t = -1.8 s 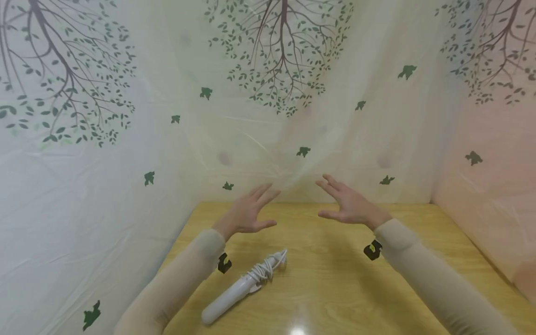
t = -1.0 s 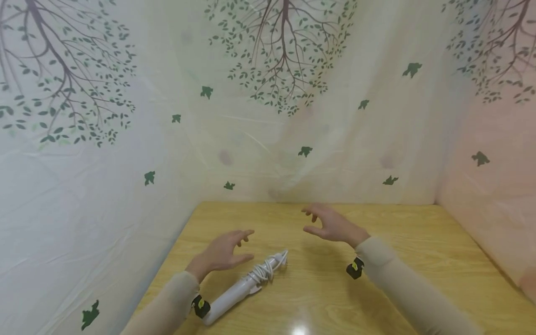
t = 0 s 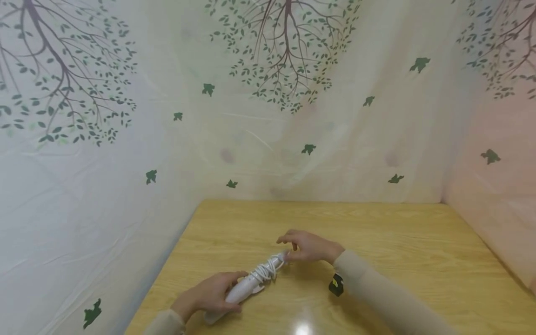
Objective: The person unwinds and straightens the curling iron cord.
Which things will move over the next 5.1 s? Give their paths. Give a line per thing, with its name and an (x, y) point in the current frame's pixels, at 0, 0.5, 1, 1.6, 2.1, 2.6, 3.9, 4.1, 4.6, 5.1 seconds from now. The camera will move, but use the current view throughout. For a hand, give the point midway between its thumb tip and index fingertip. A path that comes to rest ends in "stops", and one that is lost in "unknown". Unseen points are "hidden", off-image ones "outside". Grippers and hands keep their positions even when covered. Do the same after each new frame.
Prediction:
white curling iron with cord: (248, 286) (249, 284) (252, 278) (278, 246) (296, 228) (298, 213) (292, 212) stops
left hand: (246, 291) (240, 298) (240, 287) (263, 254) (285, 234) (286, 220) (281, 220) stops
right hand: (281, 250) (280, 261) (285, 259) (311, 234) (335, 218) (338, 206) stops

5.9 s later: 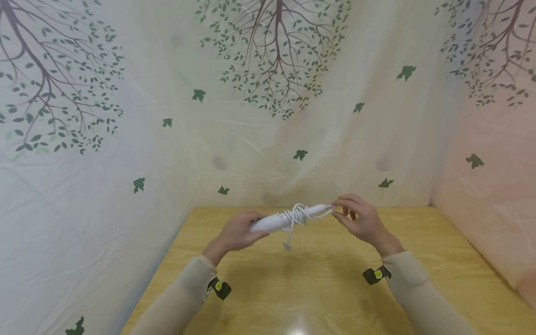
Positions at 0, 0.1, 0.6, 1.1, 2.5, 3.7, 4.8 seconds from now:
white curling iron with cord: (283, 220) (283, 219) (282, 210) (281, 209) (280, 211) (277, 221) (267, 210)
left hand: (270, 227) (269, 226) (269, 219) (268, 217) (267, 219) (264, 229) (254, 219)
right hand: (334, 210) (333, 210) (317, 221) (300, 228) (286, 236) (340, 195) (357, 198)

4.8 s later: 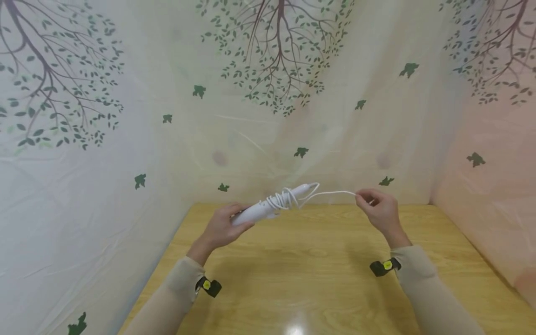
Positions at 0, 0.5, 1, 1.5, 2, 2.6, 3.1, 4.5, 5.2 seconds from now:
left hand: (255, 216) (253, 213) (252, 210) (259, 211) (262, 210) (264, 208) (263, 209) (264, 210) (261, 215)
right hand: (358, 196) (356, 204) (346, 230) (339, 236) (322, 223) (295, 220) (284, 223) (278, 226) (316, 208)

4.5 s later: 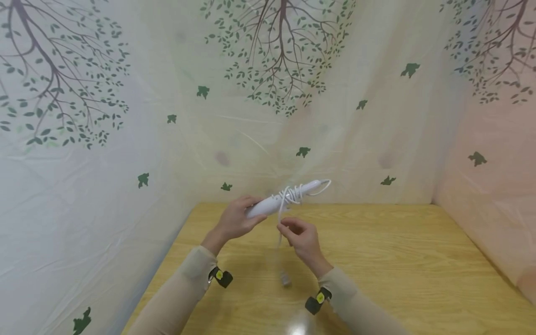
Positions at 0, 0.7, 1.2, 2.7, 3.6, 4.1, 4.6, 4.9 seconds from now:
white curling iron with cord: (278, 201) (276, 205) (278, 211) (267, 200) (262, 200) (263, 204) (266, 216) (267, 218)
left hand: (266, 209) (263, 213) (266, 218) (254, 209) (249, 210) (250, 215) (253, 223) (254, 225)
right hand: (280, 225) (318, 206) (332, 194) (343, 236) (362, 226) (377, 198) (387, 177) (385, 184)

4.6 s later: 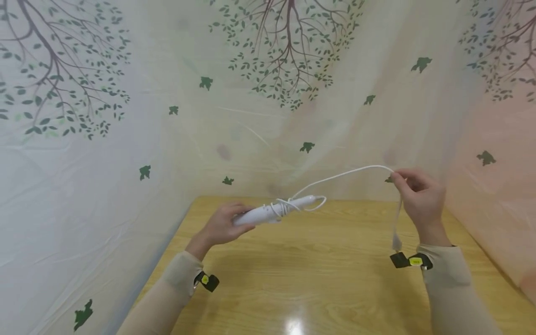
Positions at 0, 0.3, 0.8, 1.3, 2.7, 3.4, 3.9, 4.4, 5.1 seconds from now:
white curling iron with cord: (270, 212) (270, 214) (268, 213) (270, 210) (274, 202) stops
left hand: (256, 219) (257, 221) (256, 220) (257, 216) (263, 210) stops
right hand: (394, 176) (391, 182) (388, 202) (376, 219) (317, 230) (293, 238) (282, 242) (280, 241) (278, 240)

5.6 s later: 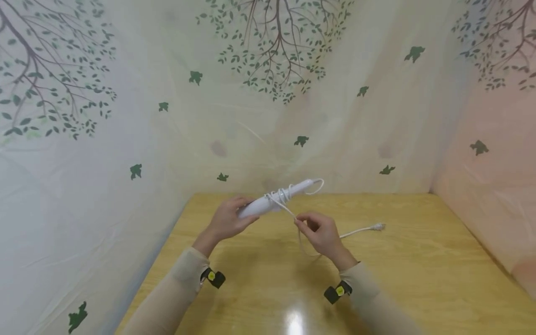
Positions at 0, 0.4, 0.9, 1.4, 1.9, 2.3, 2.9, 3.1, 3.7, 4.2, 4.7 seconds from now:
white curling iron with cord: (271, 200) (274, 206) (276, 211) (268, 207) (260, 199) (255, 194) (249, 186) (248, 185) (246, 184) (253, 198) (257, 211)
left hand: (260, 210) (263, 214) (264, 217) (255, 215) (249, 208) (245, 203) (238, 198) (237, 198) (236, 198) (242, 207) (244, 218)
right hand: (297, 223) (321, 201) (341, 185) (350, 196) (347, 219) (345, 237) (355, 232) (360, 225) (384, 207) (399, 180) (403, 178)

